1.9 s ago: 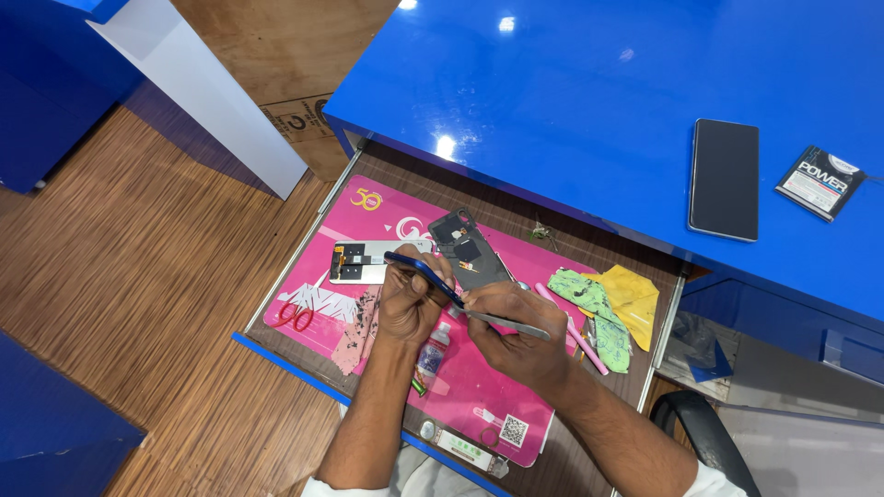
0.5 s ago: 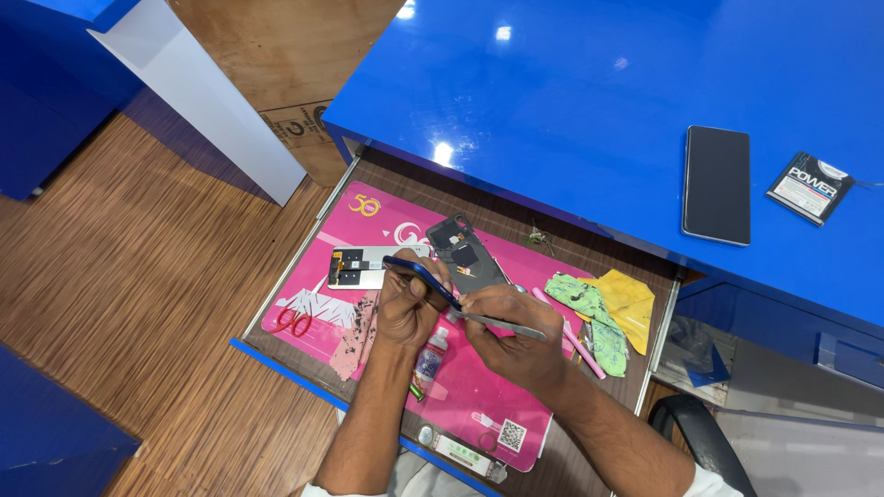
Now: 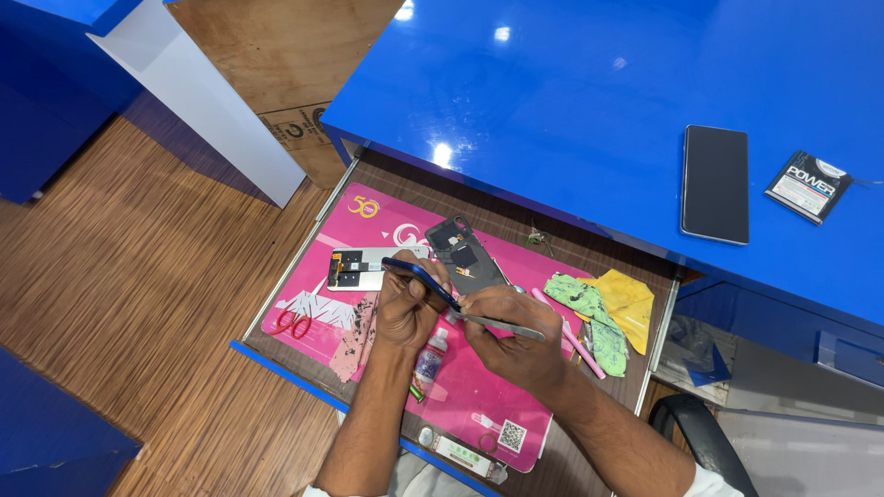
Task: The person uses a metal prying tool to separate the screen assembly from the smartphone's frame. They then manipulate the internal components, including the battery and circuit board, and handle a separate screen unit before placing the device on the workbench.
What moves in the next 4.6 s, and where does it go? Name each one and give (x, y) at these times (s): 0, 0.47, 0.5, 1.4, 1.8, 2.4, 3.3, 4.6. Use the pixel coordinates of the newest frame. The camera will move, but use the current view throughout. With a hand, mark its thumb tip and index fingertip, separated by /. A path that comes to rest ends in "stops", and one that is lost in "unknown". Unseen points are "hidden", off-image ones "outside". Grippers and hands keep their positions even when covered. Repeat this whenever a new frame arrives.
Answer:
opened blue smartphone with exposed battery: (424, 280) (425, 279) (425, 279) (436, 293) (401, 280) (397, 291) (434, 270) (441, 282)
thin metal prying tool: (501, 324) (501, 326) (501, 326) (531, 296) (522, 264) (523, 257) (516, 255) (516, 255)
left hand: (418, 286)/(418, 278) (418, 286)/(417, 279) (418, 286)/(417, 279) (389, 269)/(400, 243) (338, 257)/(374, 225) (328, 267)/(381, 222) (397, 256)/(403, 223) (413, 252)/(417, 229)
right hand: (467, 314)/(471, 310) (468, 314)/(472, 308) (468, 314)/(471, 308) (490, 293)/(490, 286) (513, 284)/(520, 260) (522, 281)/(533, 261) (460, 294)/(471, 305) (459, 309)/(474, 314)

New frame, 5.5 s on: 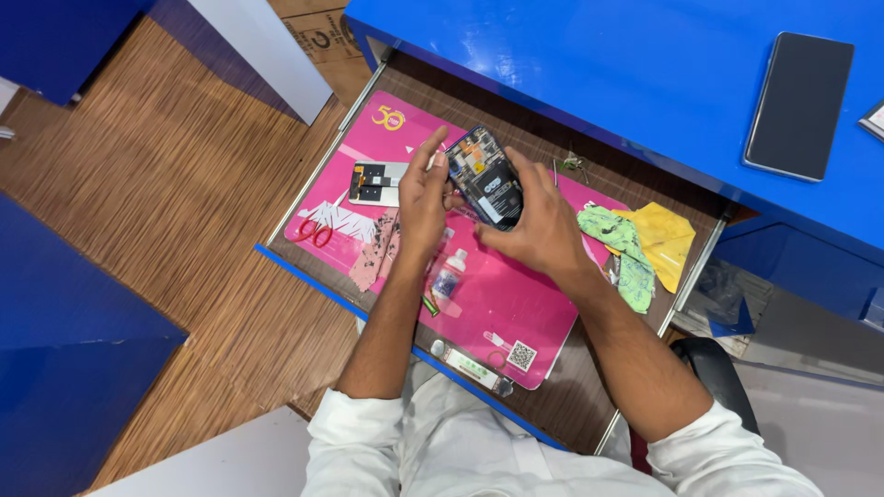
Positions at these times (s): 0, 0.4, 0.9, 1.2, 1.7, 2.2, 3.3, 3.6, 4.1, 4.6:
opened blue smartphone with exposed battery: (486, 179) (521, 162) (484, 300) (493, 300) stops
left hand: (440, 157)/(443, 130) (435, 316)/(414, 287) (418, 303)/(407, 287) (404, 299)/(397, 289) (428, 223)/(421, 213) (451, 145)/(443, 136) (430, 141)/(427, 130) (417, 137)/(410, 122) (446, 180)/(441, 142) (458, 163)/(460, 154)
right hand: (479, 232)/(513, 148) (502, 227)/(552, 136) (494, 352)/(500, 281) (521, 312)/(536, 268) (499, 224)/(509, 191) (501, 183)/(501, 175) (509, 180)/(506, 169) (494, 194)/(495, 183) (503, 190)/(502, 182) (504, 183)/(505, 170)

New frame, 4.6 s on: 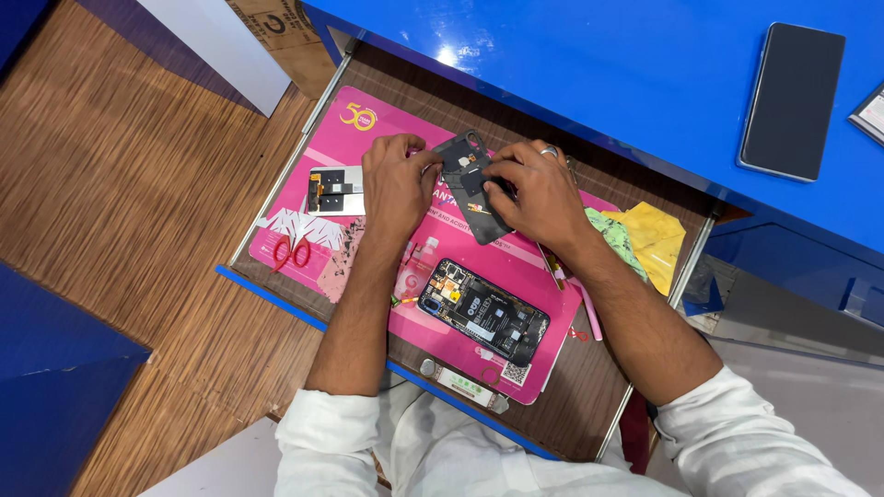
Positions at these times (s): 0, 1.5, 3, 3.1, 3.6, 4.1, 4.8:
left hand: (437, 169)/(439, 159) (469, 177)/(466, 176) (407, 145)/(407, 141) (406, 144)/(407, 141) (388, 137)/(386, 126) (294, 129)/(303, 124) (323, 131)/(323, 127)
right hand: (490, 189)/(489, 175) (475, 191)/(482, 181) (455, 234)/(457, 228) (464, 228)/(467, 224) (492, 202)/(495, 195) (531, 157)/(534, 155) (568, 135)/(569, 145)

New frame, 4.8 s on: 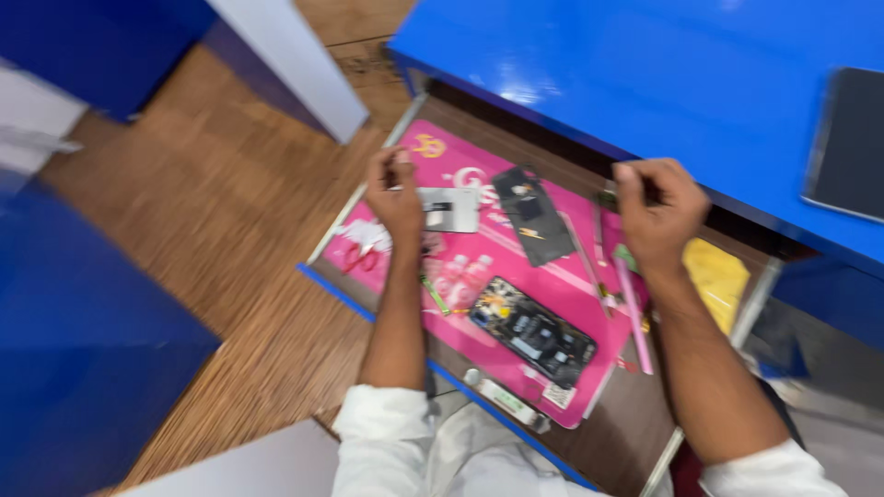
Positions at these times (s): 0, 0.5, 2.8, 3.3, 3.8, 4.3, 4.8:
silver smartphone with black screen: hidden hidden hidden hidden outside outside (625, 241)
left hand: (403, 154)/(403, 151) (457, 240)/(451, 228) outside outside outside (182, 348)/(181, 348) (541, 279)/(549, 246)

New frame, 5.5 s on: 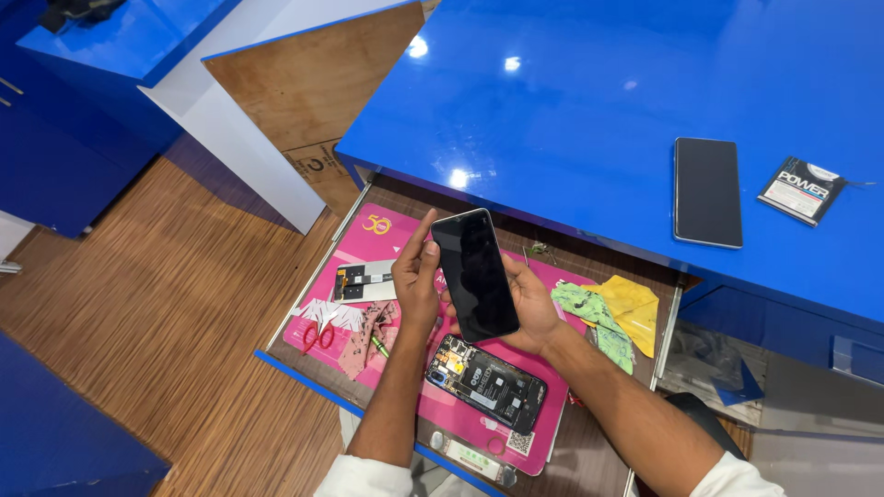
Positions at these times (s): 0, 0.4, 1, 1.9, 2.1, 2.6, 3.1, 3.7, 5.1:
silver smartphone with black screen: (474, 275) (460, 259) stops

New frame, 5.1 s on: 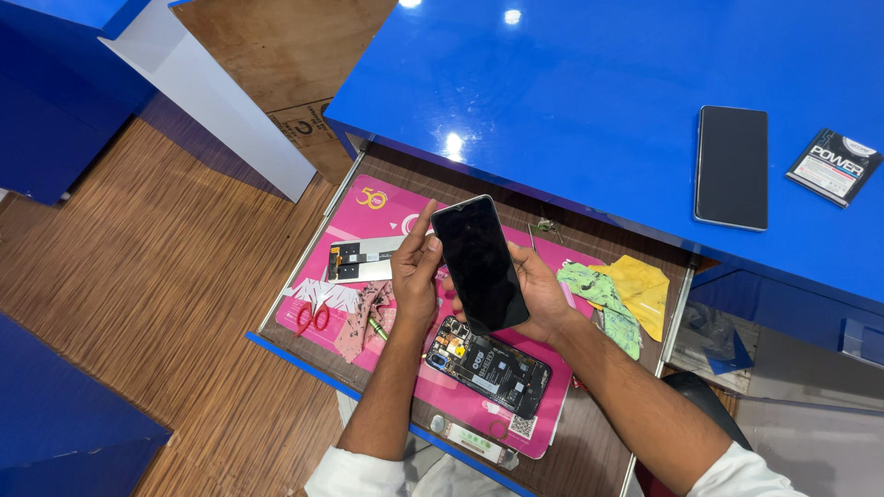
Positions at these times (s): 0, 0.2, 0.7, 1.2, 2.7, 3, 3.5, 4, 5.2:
silver smartphone with black screen: (479, 264) (480, 264) (480, 264) (480, 265) (501, 239) stops
left hand: (439, 239)/(431, 203) (440, 239)/(432, 203) (440, 238)/(434, 204) (441, 240)/(433, 205) (524, 300)/(463, 222) (514, 314)/(466, 222) (512, 314)/(464, 224) (499, 297)/(464, 224) (495, 326)/(465, 228)
right hand: (507, 241)/(457, 257) (507, 241)/(456, 259) (507, 243)/(457, 257) (509, 243)/(454, 258) (541, 229)/(495, 228) stops

